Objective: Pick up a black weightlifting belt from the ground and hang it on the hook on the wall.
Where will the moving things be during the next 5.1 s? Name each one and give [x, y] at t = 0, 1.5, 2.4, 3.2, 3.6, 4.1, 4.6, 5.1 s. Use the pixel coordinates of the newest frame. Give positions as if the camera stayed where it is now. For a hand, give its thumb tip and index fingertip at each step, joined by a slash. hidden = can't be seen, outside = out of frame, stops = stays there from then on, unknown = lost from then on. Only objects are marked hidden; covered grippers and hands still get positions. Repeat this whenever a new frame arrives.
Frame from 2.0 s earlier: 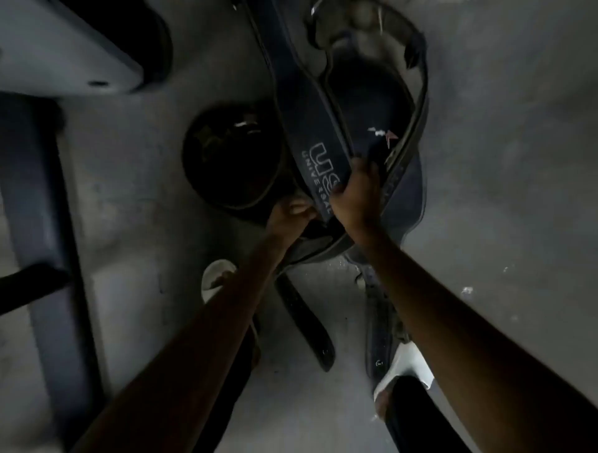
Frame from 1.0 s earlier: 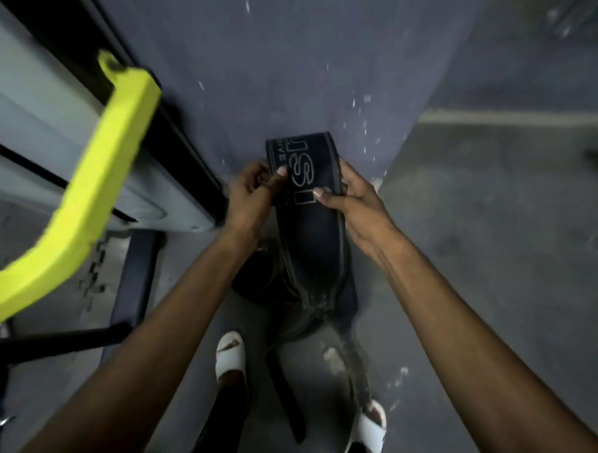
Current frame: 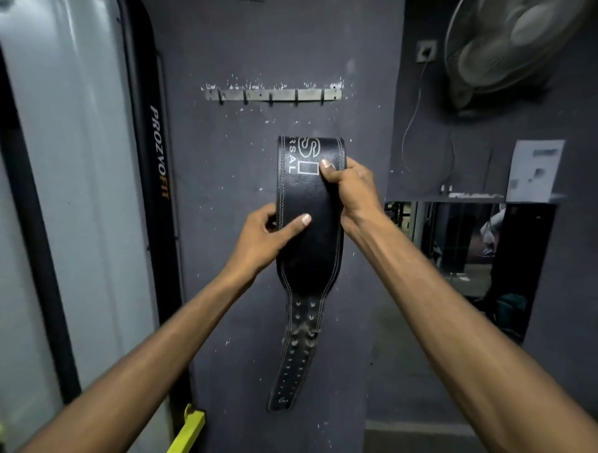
black USI weightlifting belt: [310, 168] [305, 160] [305, 248] [309, 311] [321, 324] [332, 310] [347, 292] [321, 268]
left hand: [305, 220]/[303, 211] [277, 96]/[285, 108] [299, 93]/[302, 107] [317, 122]/[320, 129] [316, 116]/[324, 137] [347, 126]/[354, 143] [344, 133]/[354, 142] [305, 128]/[309, 134]
right hand: [319, 170]/[315, 163] [313, 106]/[309, 115] [315, 128]/[313, 124] [335, 117]/[333, 139] [332, 128]/[337, 138] [376, 103]/[357, 142] [374, 133]/[361, 148] [326, 132]/[336, 126]

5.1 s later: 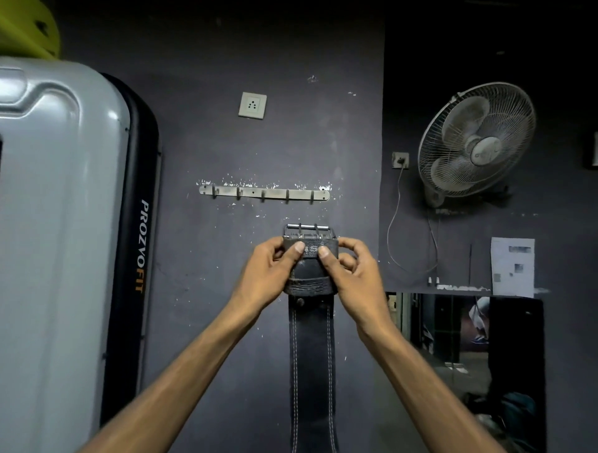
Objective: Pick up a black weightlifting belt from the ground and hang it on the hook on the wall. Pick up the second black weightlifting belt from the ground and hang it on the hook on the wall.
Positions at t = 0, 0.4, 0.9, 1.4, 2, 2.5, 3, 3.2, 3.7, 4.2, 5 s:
black USI weightlifting belt: [312, 392] [268, 366] [289, 334] [329, 294] [322, 287] [318, 287] [316, 318] [312, 369] stops
left hand: [299, 243]/[303, 246] [283, 245]/[274, 255] [296, 244]/[277, 249] [317, 222]/[304, 209] [308, 206]/[301, 209] [309, 199]/[299, 200] [305, 230]/[296, 227] [295, 259]/[289, 249] outside/[244, 452] outside outside
right hand: [321, 249]/[331, 241] [302, 251]/[313, 240] [309, 248]/[318, 235] [326, 223]/[330, 223] [317, 209]/[325, 208] [318, 201]/[328, 190] [317, 225]/[326, 215] [310, 251]/[320, 240] [274, 452]/[279, 444] outside outside

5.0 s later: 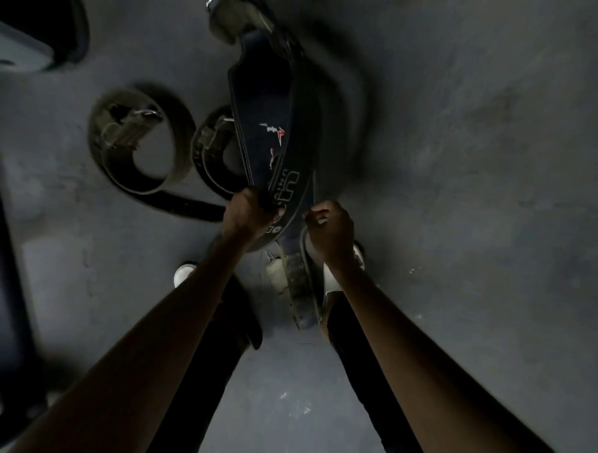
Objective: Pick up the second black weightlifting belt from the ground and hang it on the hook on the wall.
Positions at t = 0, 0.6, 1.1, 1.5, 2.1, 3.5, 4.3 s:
black USI weightlifting belt: [288, 187] outside hidden hidden hidden hidden hidden
left hand: [282, 208]/[271, 200] outside unknown
right hand: [304, 215]/[312, 212] [273, 3]/outside unknown

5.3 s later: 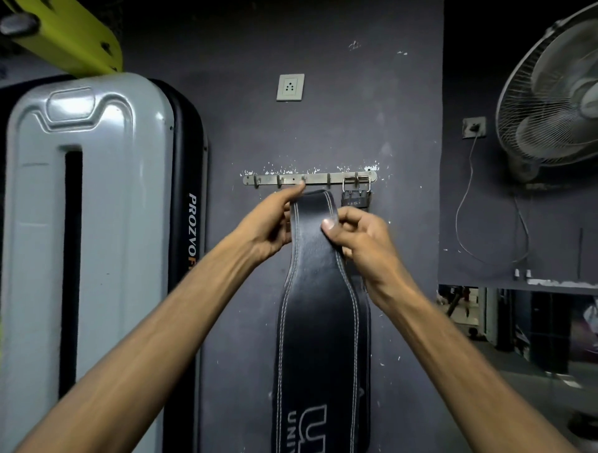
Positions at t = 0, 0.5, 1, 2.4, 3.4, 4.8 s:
black USI weightlifting belt: [316, 416] [304, 407] [314, 397] [313, 367] [344, 321] outside
left hand: [308, 187]/[314, 201] [326, 230]/[332, 233] [315, 189]/[317, 204] [303, 229]/[298, 241] [321, 183]/[316, 176] [297, 396]/[299, 375]
right hand: [321, 224]/[319, 225] [335, 194]/[327, 210] [333, 232]/[326, 229] [317, 222]/[320, 218] [336, 179]/[337, 174] [326, 359]/[325, 351]

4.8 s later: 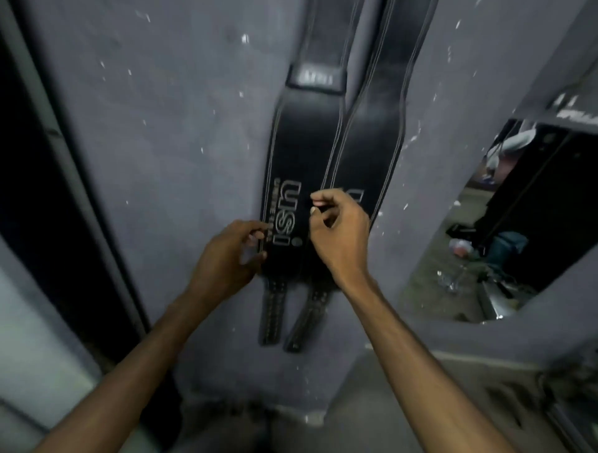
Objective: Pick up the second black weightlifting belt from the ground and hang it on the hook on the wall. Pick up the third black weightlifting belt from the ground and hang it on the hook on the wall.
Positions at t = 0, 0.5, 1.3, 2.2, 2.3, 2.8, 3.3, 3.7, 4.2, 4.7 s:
wide black weightlifting belt with red logo: hidden outside outside outside [299, 444] [366, 427] hidden hidden hidden hidden
left hand: [263, 256]/[265, 228] [260, 416]/[262, 397] outside outside outside [315, 389]/[313, 394] unknown
right hand: [315, 210]/[313, 197] [298, 392]/[296, 384] outside outside outside [361, 405]/[361, 392] [534, 437]/[499, 374] unknown

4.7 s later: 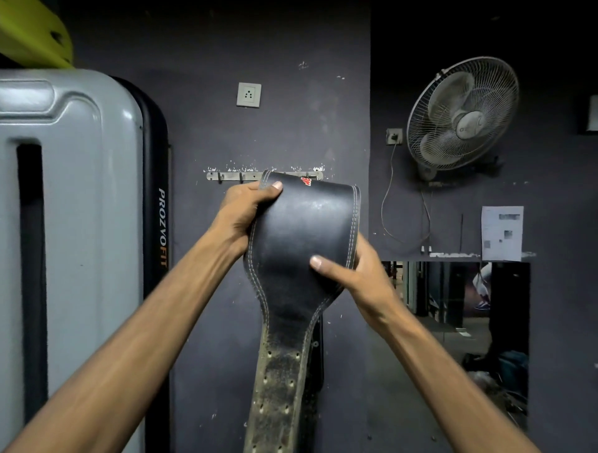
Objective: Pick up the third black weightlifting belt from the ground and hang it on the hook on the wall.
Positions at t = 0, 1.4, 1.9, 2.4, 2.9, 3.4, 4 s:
wide black weightlifting belt with red logo: [305, 205] [301, 270] [289, 326] [281, 368] [289, 382] [304, 374] [263, 328]
left hand: [285, 190]/[280, 196] [280, 231]/[280, 227] [272, 216]/[269, 207] [266, 205]/[269, 212] [280, 219]/[286, 235] [292, 244]/[289, 242] [259, 224]/[262, 227]
right hand: [314, 263]/[324, 235] [320, 213]/[316, 214] [307, 210]/[306, 219] [301, 218]/[298, 222] [293, 238]/[292, 233] [298, 225]/[299, 233] [273, 219]/[274, 228]

